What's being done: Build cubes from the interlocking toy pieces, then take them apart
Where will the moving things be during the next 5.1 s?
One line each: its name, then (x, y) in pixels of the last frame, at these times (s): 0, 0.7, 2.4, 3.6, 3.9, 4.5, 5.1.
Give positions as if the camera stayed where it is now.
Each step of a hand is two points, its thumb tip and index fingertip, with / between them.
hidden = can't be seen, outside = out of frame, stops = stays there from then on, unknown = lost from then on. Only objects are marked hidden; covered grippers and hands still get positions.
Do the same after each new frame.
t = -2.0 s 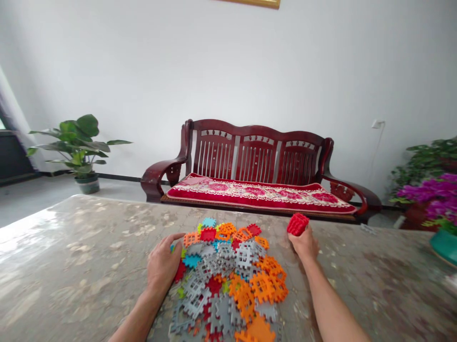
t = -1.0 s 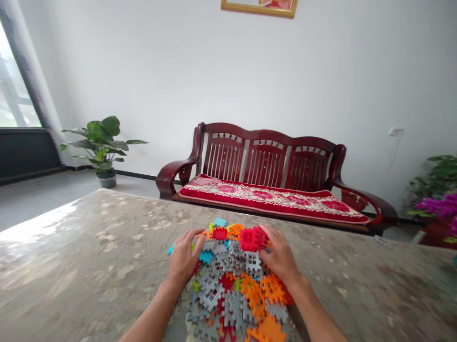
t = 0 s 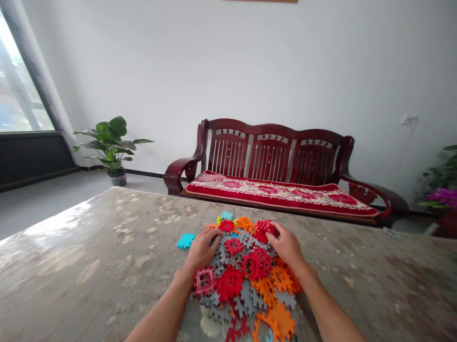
pile of colorful interlocking toy pieces: (244, 272) (245, 272) (241, 266) (252, 260) (252, 262) (252, 257) (253, 255)
right hand: (268, 233)/(266, 224) (286, 243)/(283, 234) (273, 244)/(275, 234) (272, 237)/(267, 230) (281, 233)/(277, 227) unknown

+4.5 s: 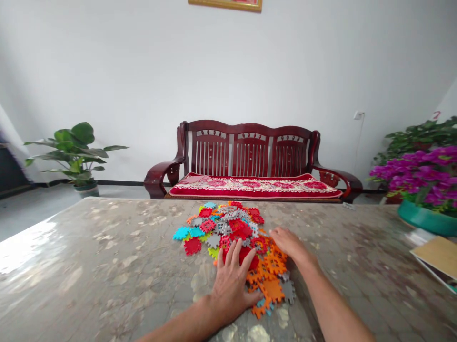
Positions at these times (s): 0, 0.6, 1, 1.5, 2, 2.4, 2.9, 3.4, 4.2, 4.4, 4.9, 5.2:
pile of colorful interlocking toy pieces: (238, 243) (239, 241) (243, 243) (242, 245) (241, 242) (235, 242) (228, 245) (228, 243) (241, 252) (241, 251) (238, 249) (235, 247)
left hand: (258, 298)/(256, 252) (252, 260)/(264, 243) (253, 227)/(252, 209) (223, 221)/(220, 214) (207, 211)/(203, 206) (211, 205)/(207, 200) (222, 220)/(218, 204) (224, 216)/(227, 200) (223, 312)/(225, 250) (228, 302)/(228, 246) (232, 280)/(233, 239) (231, 259)/(238, 235)

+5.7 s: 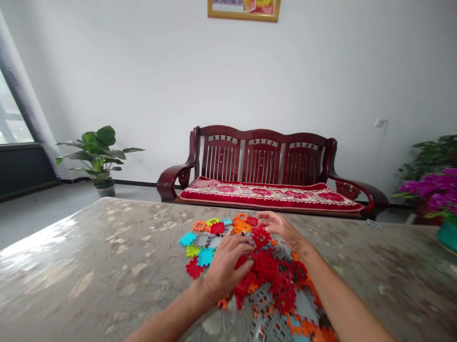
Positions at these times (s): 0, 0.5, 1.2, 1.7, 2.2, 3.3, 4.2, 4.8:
pile of colorful interlocking toy pieces: (256, 268) (254, 272) (251, 260) stops
left hand: (250, 265)/(256, 253) outside/(287, 299) (277, 249)/(280, 247) (214, 227)/(212, 219) (214, 242)/(207, 233) (228, 235)/(219, 227) (215, 255)/(209, 237) (201, 290)/(212, 250)
right hand: (266, 229)/(258, 217) (297, 296)/(296, 263) (289, 241)/(287, 237) (304, 305)/(303, 268) (292, 271)/(287, 256) (298, 255)/(292, 248) (293, 253)/(292, 249) (293, 253)/(292, 250)

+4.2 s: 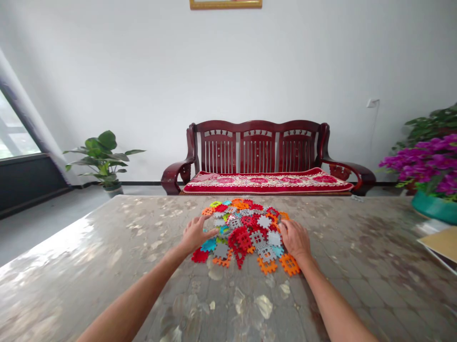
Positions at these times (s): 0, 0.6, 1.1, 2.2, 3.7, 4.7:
left hand: (216, 231)/(210, 218) (207, 257)/(214, 228) unknown

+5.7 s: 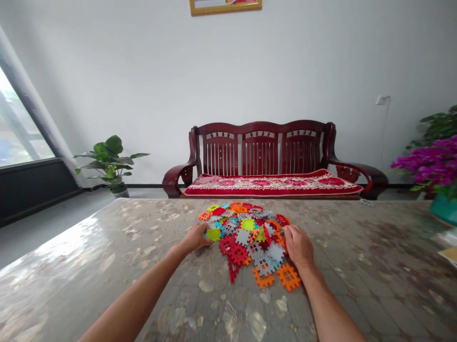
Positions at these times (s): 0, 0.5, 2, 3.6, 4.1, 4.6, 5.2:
left hand: (210, 242)/(208, 233) (211, 244)/(208, 234) (227, 216)/(220, 203) (246, 201)/(242, 198) (250, 212)/(247, 212) (241, 242)/(244, 220) (238, 267)/(250, 251)

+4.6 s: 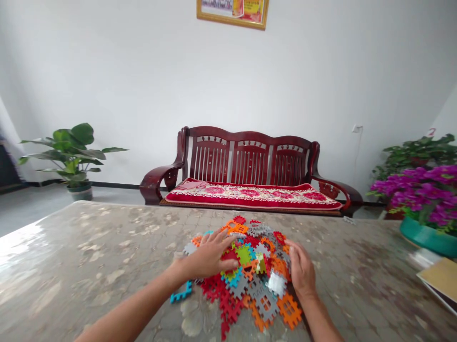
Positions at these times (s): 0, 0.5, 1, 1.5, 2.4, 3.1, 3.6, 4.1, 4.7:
pile of colorful interlocking toy pieces: (241, 268) (240, 269) (240, 270) (238, 268) (201, 269) (199, 270) (181, 268) (135, 272) (132, 275)
left hand: (236, 265)/(238, 237) (230, 297)/(244, 275) (227, 281)/(236, 270) (242, 316)/(248, 279) (236, 320)/(234, 316) unknown
right hand: (293, 248)/(284, 243) (279, 253)/(277, 251) (282, 241)/(280, 234) (271, 237)/(273, 228) (235, 242)/(231, 239) (230, 219)/(230, 214) (212, 234)/(211, 227) (190, 232)/(190, 228) (185, 228)/(186, 224)

